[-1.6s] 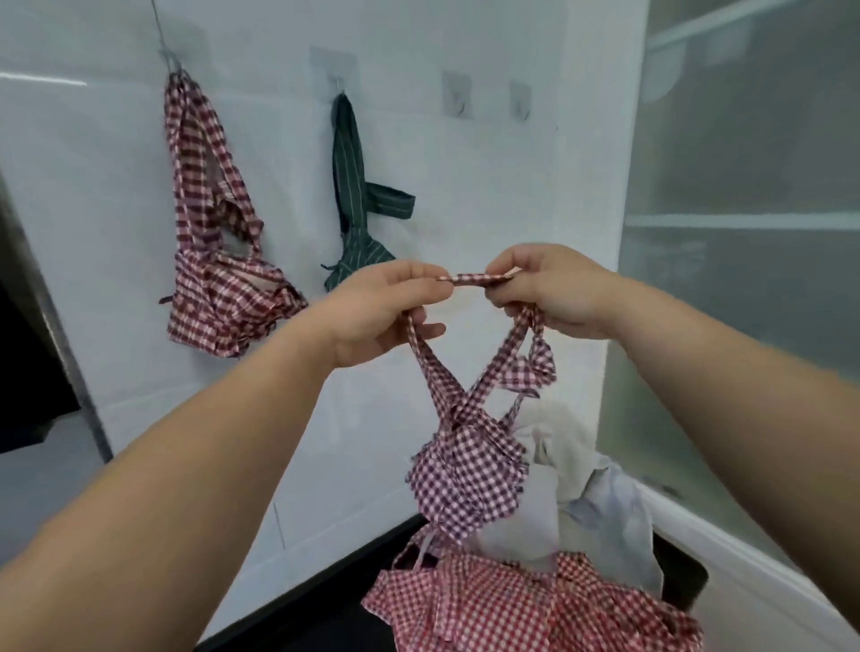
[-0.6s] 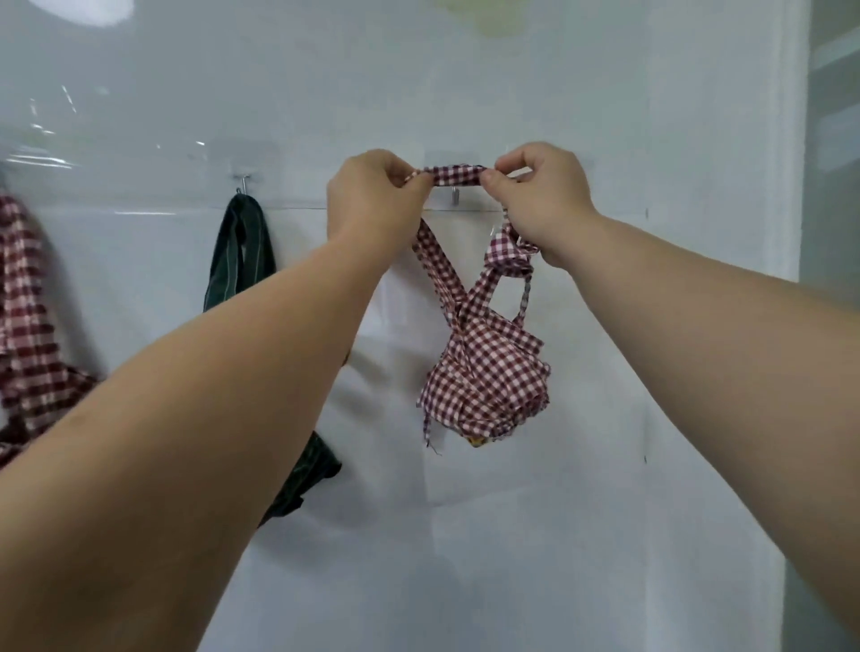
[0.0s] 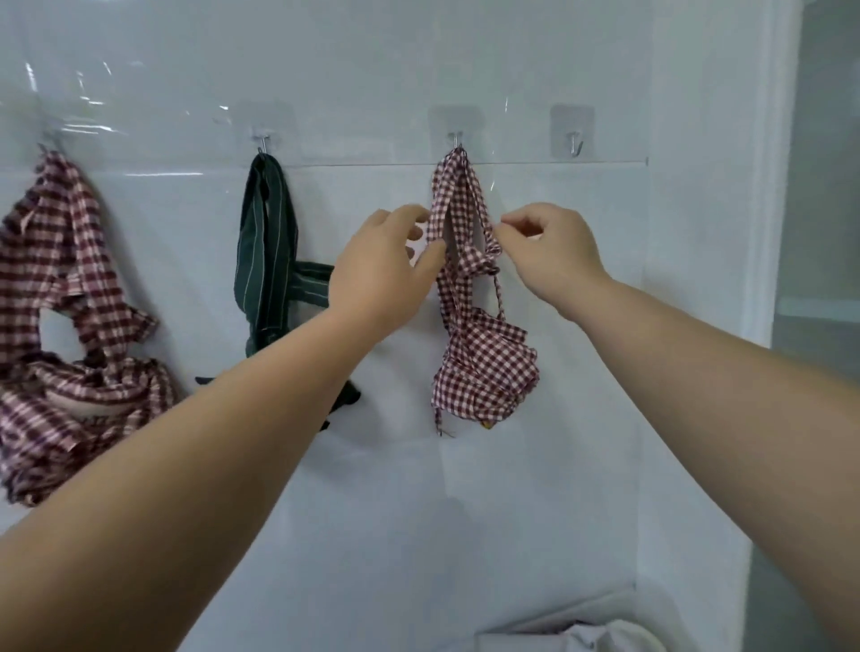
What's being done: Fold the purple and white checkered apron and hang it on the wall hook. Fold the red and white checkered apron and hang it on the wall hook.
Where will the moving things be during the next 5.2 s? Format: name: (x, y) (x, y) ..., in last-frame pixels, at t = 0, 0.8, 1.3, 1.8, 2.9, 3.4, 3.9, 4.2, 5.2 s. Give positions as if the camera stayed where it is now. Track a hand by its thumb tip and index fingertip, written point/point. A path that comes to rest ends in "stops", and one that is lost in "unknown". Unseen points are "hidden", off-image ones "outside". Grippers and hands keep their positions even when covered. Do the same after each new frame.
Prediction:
left hand: (442, 235)/(428, 210) outside outside outside unknown
right hand: (498, 222)/(491, 222) outside outside outside unknown

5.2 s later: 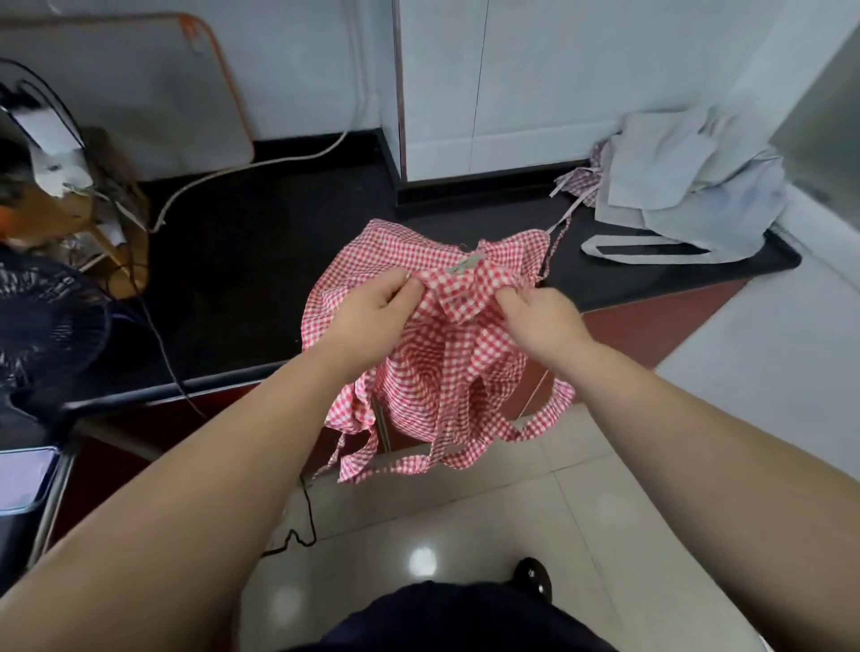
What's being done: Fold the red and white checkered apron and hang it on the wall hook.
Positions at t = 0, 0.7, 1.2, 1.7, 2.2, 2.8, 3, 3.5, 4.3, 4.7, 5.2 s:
red and white checkered apron: (437, 336) (455, 337) (420, 339) (430, 354) (528, 459) (553, 541) (551, 547) (521, 526) (333, 352) (287, 261) (293, 213)
left hand: (420, 276)/(409, 312) (421, 298)/(456, 319) (321, 276)/(360, 292) (345, 351)/(362, 359) (497, 454)/(490, 483) (419, 444)/(463, 448) (412, 423)/(444, 429) (401, 393)/(383, 369) (126, 132)/(157, 138) (140, 53)/(159, 43) (159, 18)/(176, 22)
right hand: (497, 285)/(507, 319) (465, 310)/(445, 318) (453, 351)/(495, 316) (526, 309)/(487, 307) (625, 451)/(615, 466) (618, 422)/(619, 432) (614, 414)/(612, 419) (563, 353)/(560, 337) (417, 98)/(412, 119) (336, 36)/(327, 50) (296, 1)/(299, 5)

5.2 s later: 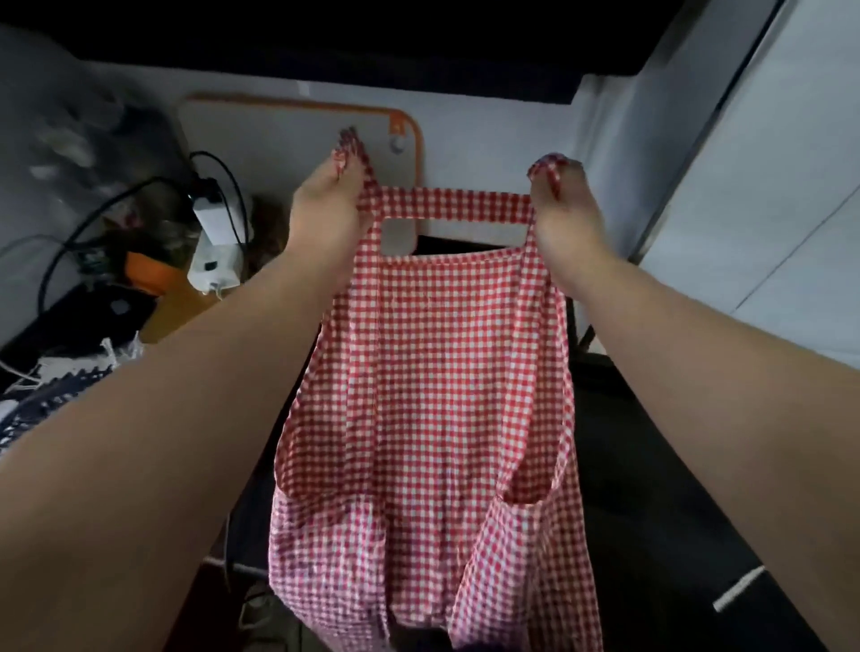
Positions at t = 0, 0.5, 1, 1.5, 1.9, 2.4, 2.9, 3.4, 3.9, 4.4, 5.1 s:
red and white checkered apron: (433, 430) (421, 412) (422, 446) (427, 437) (433, 413) (431, 433) (437, 433) (443, 429) (429, 422) (423, 422) (429, 417)
left hand: (361, 165)/(378, 174) (389, 267)/(388, 268) (372, 477)/(372, 436) (409, 417)/(402, 415) (407, 335)/(398, 328) (400, 414)/(390, 415) (413, 427)/(410, 427) (457, 395)/(463, 402) (392, 379)/(392, 369) (350, 351)/(350, 329) (400, 421)/(401, 387)
right hand: (542, 164)/(540, 157) (482, 251)/(495, 223) (453, 452)/(462, 423) (449, 410)/(452, 409) (463, 336)/(464, 337) (430, 419)/(449, 409) (455, 417)/(457, 427) (461, 418)/(454, 421) (462, 408)/(455, 420) (452, 415)/(449, 397) (476, 354)/(474, 355)

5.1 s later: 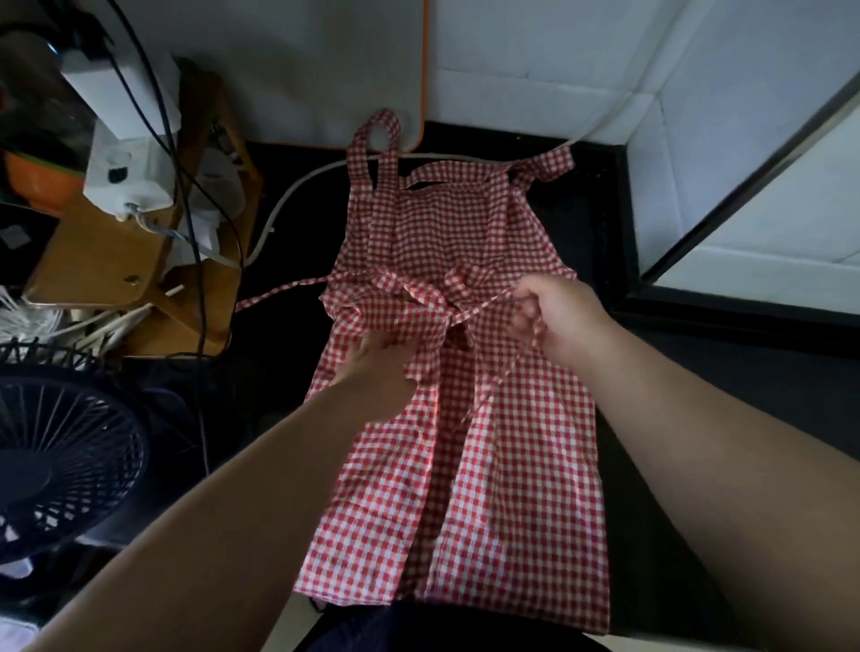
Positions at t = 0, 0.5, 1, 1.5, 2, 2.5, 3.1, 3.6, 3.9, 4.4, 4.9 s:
red and white checkered apron: (454, 376) (449, 376) (446, 372) (442, 361) (440, 373) (440, 367) (434, 381) (436, 393) (437, 377) stops
left hand: (415, 378)/(414, 333) (337, 270)/(315, 267) (356, 267)/(348, 284) (340, 200)/(341, 219) (397, 362)/(376, 351) (409, 361)/(384, 300) (424, 447)/(383, 399) (434, 436)/(425, 454) (420, 434)/(413, 452) (428, 453)/(434, 459) (408, 425)/(381, 359)
right hand: (517, 297)/(518, 300) (533, 289)/(534, 276) (484, 313)/(488, 314) (497, 283)/(492, 298) (448, 363)/(467, 364) (444, 356)/(466, 304) (438, 416)/(453, 420) (442, 449)/(449, 462) (441, 452)/(450, 470) (437, 459)/(443, 470) (440, 421)/(457, 370)

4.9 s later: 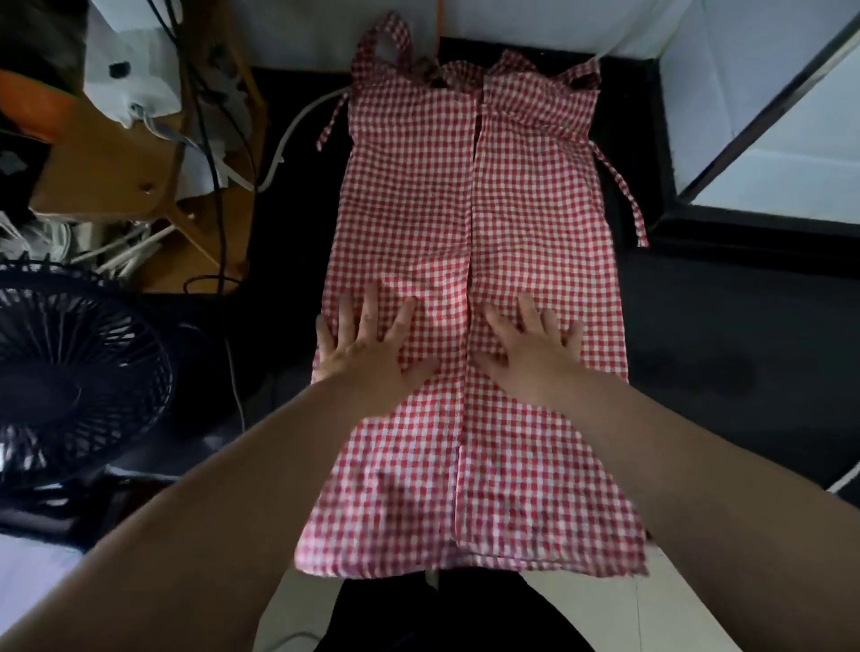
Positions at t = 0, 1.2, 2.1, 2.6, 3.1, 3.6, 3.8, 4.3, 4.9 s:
left hand: (437, 355)/(406, 291) (438, 506)/(435, 468) (441, 514)/(452, 461) (440, 517)/(440, 494) (418, 476)/(423, 473) (434, 512)/(443, 490) (437, 526)/(441, 499) (436, 523)/(441, 495) (417, 529)/(421, 492)
right hand: (470, 350)/(485, 301) (489, 483)/(494, 482) (495, 486)/(496, 479) (465, 508)/(483, 474) (480, 479)/(484, 476) (496, 454)/(491, 448) (478, 488)/(475, 460) (490, 479)/(485, 468) (516, 556)/(502, 496)

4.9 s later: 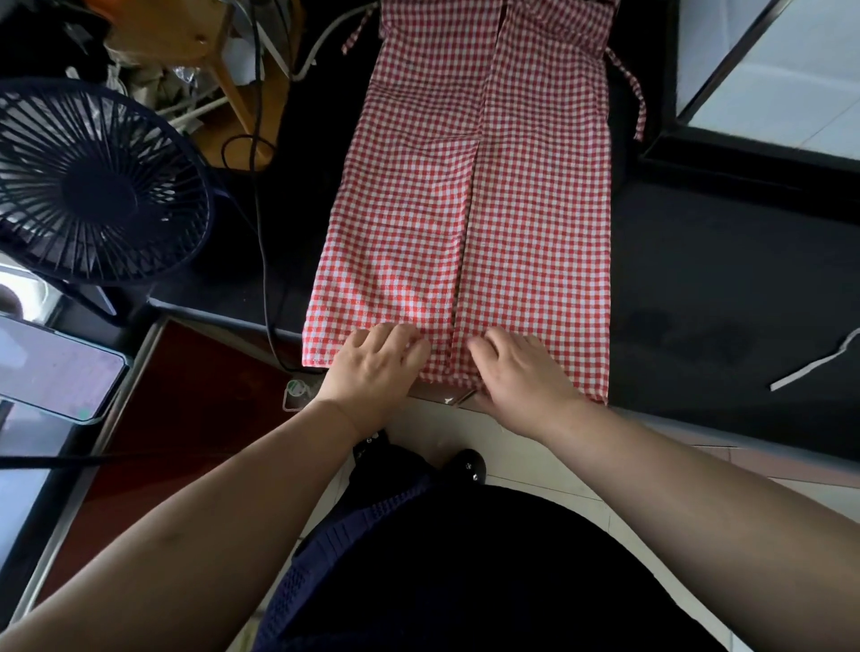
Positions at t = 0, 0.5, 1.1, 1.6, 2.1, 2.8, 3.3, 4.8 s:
red and white checkered apron: (472, 191) (478, 161) (479, 155) (479, 155) (480, 156) (484, 159) (480, 160) (490, 169)
left hand: (404, 379)/(411, 353) (418, 303)/(419, 305) (383, 273)/(386, 273) (350, 261)/(331, 270) (360, 324)/(354, 272) (337, 254)/(331, 267) (325, 258)/(306, 254) (379, 324)/(370, 257)
right hand: (488, 417)/(482, 367) (476, 313)/(477, 324) (522, 300)/(523, 294) (576, 296)/(593, 308) (539, 346)/(561, 301) (577, 328)/(589, 317) (595, 298)/(608, 308) (542, 340)/(568, 299)

